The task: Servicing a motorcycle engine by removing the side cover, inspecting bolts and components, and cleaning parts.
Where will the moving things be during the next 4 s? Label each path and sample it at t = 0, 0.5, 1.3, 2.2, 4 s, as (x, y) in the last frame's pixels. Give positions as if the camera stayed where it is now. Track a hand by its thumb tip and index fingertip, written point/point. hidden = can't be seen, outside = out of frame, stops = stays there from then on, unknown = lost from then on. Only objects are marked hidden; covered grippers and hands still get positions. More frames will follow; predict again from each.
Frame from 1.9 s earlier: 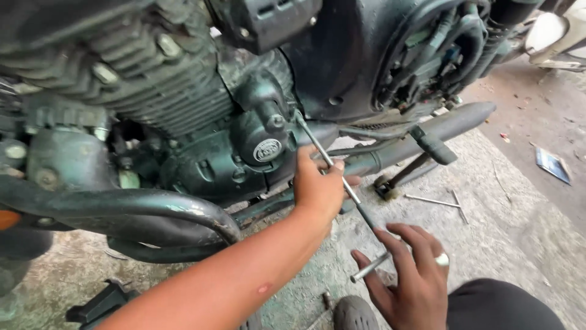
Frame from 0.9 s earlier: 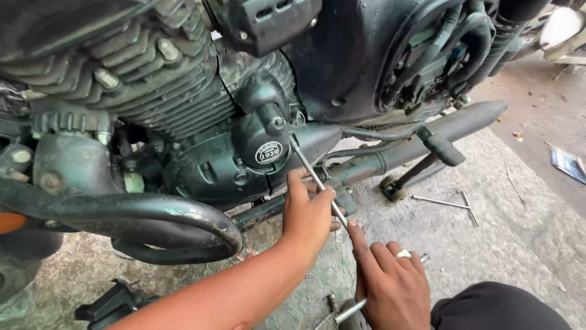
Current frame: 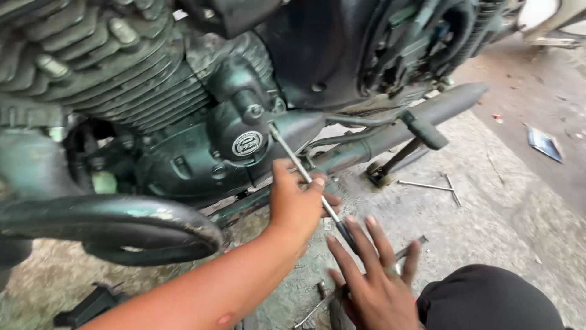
long T-handle socket wrench: (325, 204) (327, 207) (326, 199) (347, 187) (435, 242)
left hand: (322, 177)/(306, 163) (320, 175)/(302, 162) (321, 173)/(303, 156) (338, 156)/(319, 137) (355, 252)/(350, 222)
right hand: (343, 273)/(359, 236) (350, 260)/(337, 220) (342, 251)/(340, 208) (360, 231)/(360, 205) outside

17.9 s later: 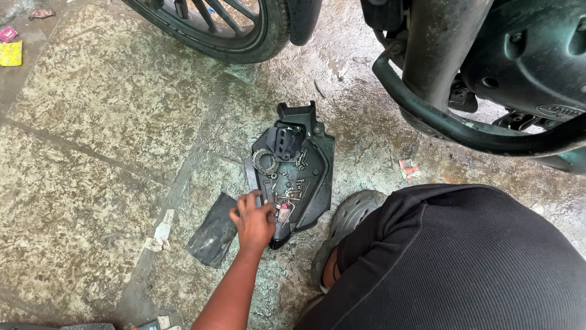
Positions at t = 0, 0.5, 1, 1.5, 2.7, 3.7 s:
small silver bolt: hidden (270, 216) (305, 147) outside outside hidden
left hand: (268, 219)/(274, 213) (274, 219)/(274, 213) (316, 155)/(301, 158) outside outside outside

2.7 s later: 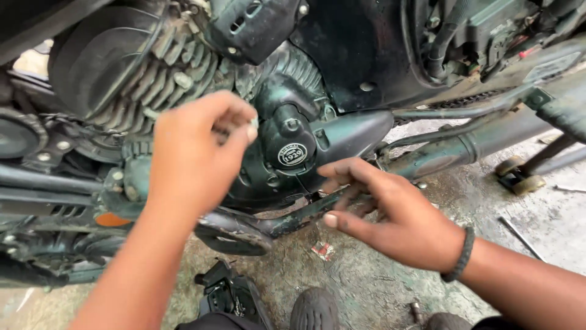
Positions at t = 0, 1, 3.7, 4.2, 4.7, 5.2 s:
left hand: (255, 129)/(254, 118) (250, 105)/(253, 95) (239, 313)/(236, 303) (239, 320)/(236, 313) (243, 318)/(239, 309) (259, 313)/(254, 303)
right hand: (330, 220)/(322, 172) (357, 228)/(349, 182) unknown

